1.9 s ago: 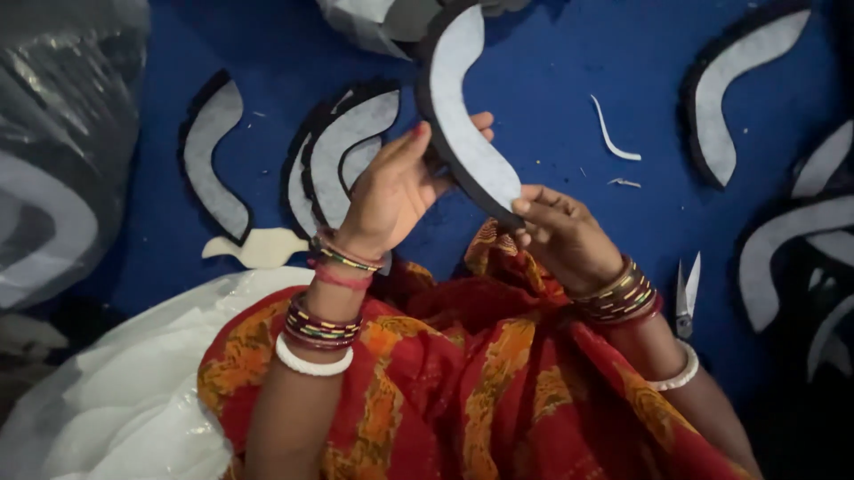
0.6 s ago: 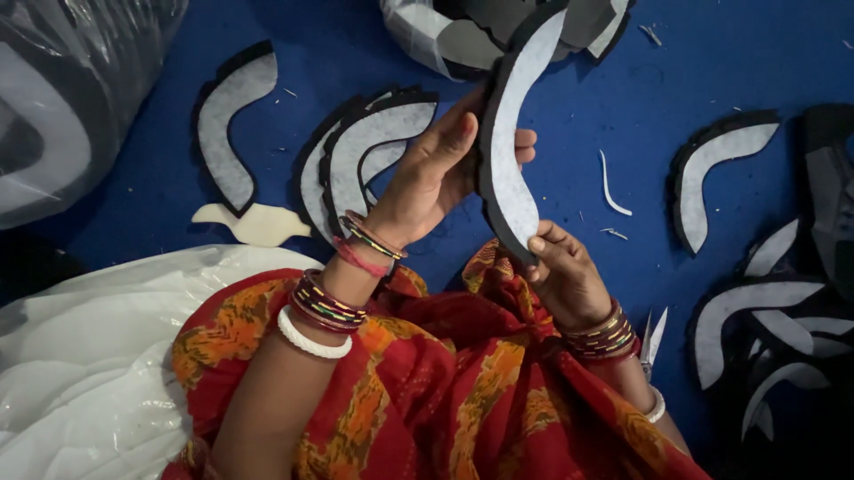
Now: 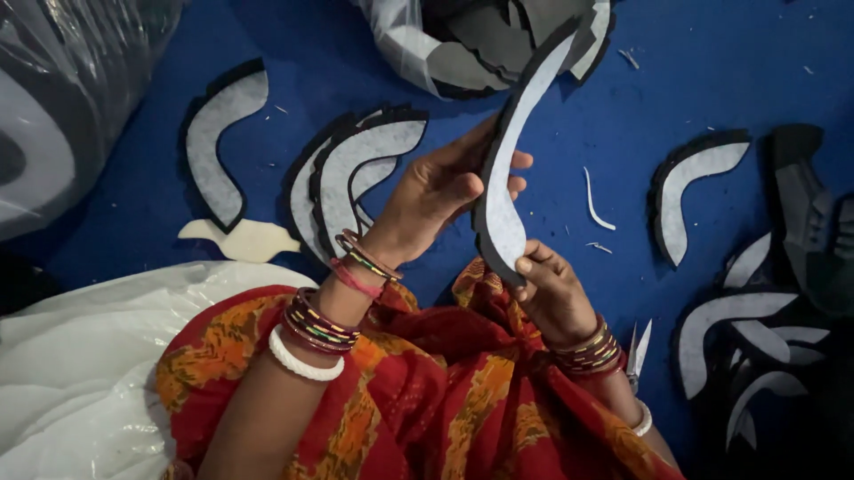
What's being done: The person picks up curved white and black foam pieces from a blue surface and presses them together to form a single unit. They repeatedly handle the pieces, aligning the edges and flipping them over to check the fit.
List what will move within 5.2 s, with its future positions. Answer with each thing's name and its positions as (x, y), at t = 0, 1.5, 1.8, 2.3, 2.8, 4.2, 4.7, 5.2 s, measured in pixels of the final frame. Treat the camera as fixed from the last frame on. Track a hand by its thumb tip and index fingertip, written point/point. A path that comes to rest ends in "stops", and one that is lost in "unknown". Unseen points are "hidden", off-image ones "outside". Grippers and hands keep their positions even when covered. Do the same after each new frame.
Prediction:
curved white and black foam piece: (504, 153) (499, 146) (495, 142) (465, 169) (562, 208) (580, 230) (542, 184) (360, 179)
curved white and black foam piece: hidden hidden hidden hidden (621, 200) (610, 219) (572, 131) (498, 255)
left hand: (476, 188)/(503, 117) (467, 165)/(511, 126) (467, 161)/(519, 133) (461, 162)/(511, 164) (538, 247)/(576, 221) (549, 291)/(601, 246) (502, 219)/(508, 189) (498, 217)/(519, 233)
right hand: (523, 261)/(514, 254) (529, 258)/(518, 247) (526, 254)/(520, 243) (591, 198)/(586, 161) (654, 187)/(641, 128) (675, 195)/(640, 159) (647, 160)/(668, 135) (494, 93)/(525, 32)

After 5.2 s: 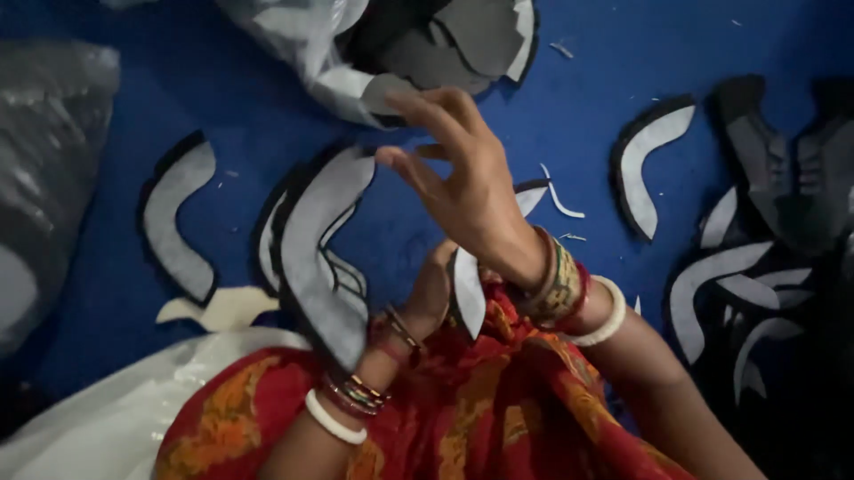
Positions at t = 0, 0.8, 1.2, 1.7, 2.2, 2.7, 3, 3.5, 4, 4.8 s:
curved white and black foam piece: (467, 273) (443, 208) (494, 268) (509, 267) (501, 267) (493, 274) (450, 226) (371, 137) (350, 159) (519, 197)
curved white and black foam piece: hidden (547, 78) (445, 187) (451, 190) (453, 192) (450, 201) (401, 182) (342, 164) (334, 182) (474, 219)
left hand: (456, 238)/(482, 245) (418, 200)/(431, 169) (414, 189)/(449, 162) (414, 194)/(432, 146) (417, 195)/(431, 143) (423, 200)/(436, 150) (377, 183)/(421, 153) (344, 179)/(374, 179) (347, 185)/(376, 168) (432, 228)/(471, 198)
right hand: (383, 152)/(387, 95) (569, 166)/(570, 164) (475, 288)/(486, 244) (480, 289)/(493, 234) (473, 284)/(488, 234) (465, 291)/(477, 242) (478, 273)/(480, 238) (460, 303)/(482, 296) (466, 301)/(461, 272) (579, 193)/(568, 166)

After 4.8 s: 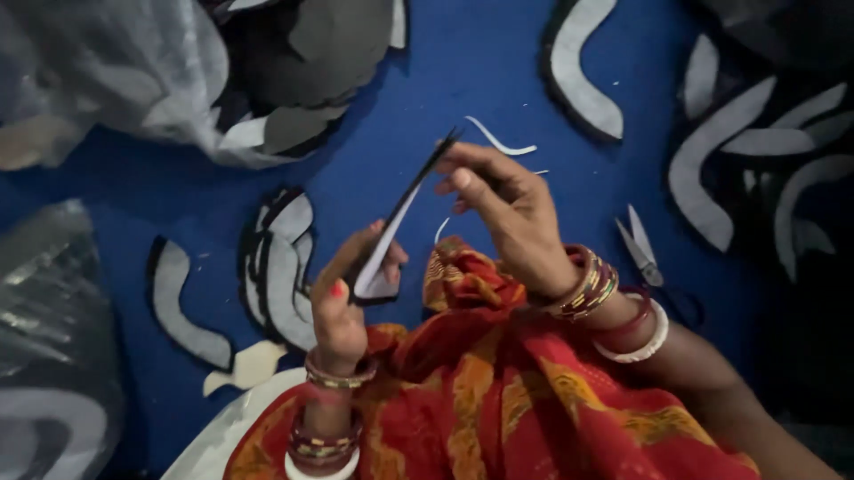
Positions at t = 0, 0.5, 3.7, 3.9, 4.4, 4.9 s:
curved white and black foam piece: (407, 207) (462, 240) (291, 188) (332, 208) (387, 191) hidden
curved white and black foam piece: (394, 233) (462, 241) (338, 299) stops
curved white and black foam piece: hidden hidden hidden (514, 171) (363, 218) (367, 226)
left hand: (329, 276)/(370, 222) (417, 315)/(443, 265) (261, 215)/(299, 175) (304, 223)/(342, 193) (337, 241)/(378, 206) (326, 241)/(367, 203)
right hand: (460, 180)/(446, 153) (492, 199)/(449, 160) outside (699, 65)/(687, 51) (438, 245)/(449, 216) (432, 265)/(431, 249)

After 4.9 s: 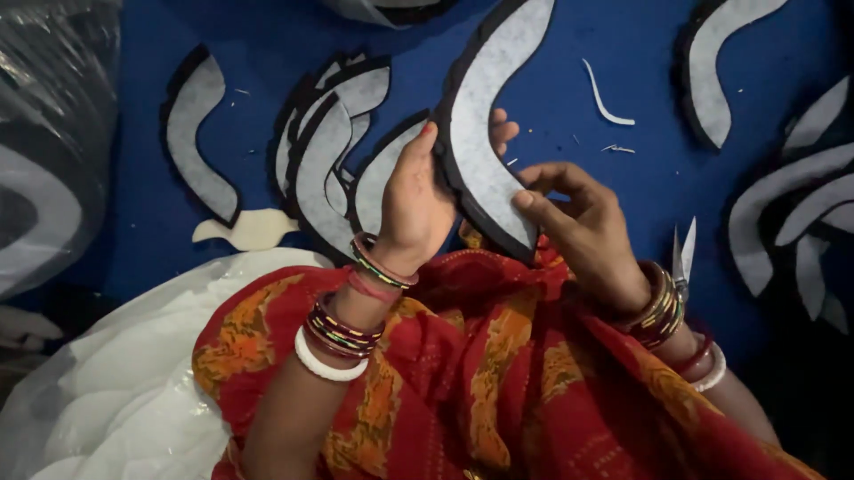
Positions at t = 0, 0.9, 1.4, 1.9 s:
curved white and black foam piece: (470, 127) (448, 121) (392, 83) (384, 101)
left hand: (426, 123)/(482, 100) (408, 127)/(469, 110) (362, 112)/(401, 98) (366, 111)/(397, 94)
right hand: (519, 197)/(518, 181) (511, 201)/(519, 178) (499, 229)/(506, 210) (493, 245)/(504, 221)

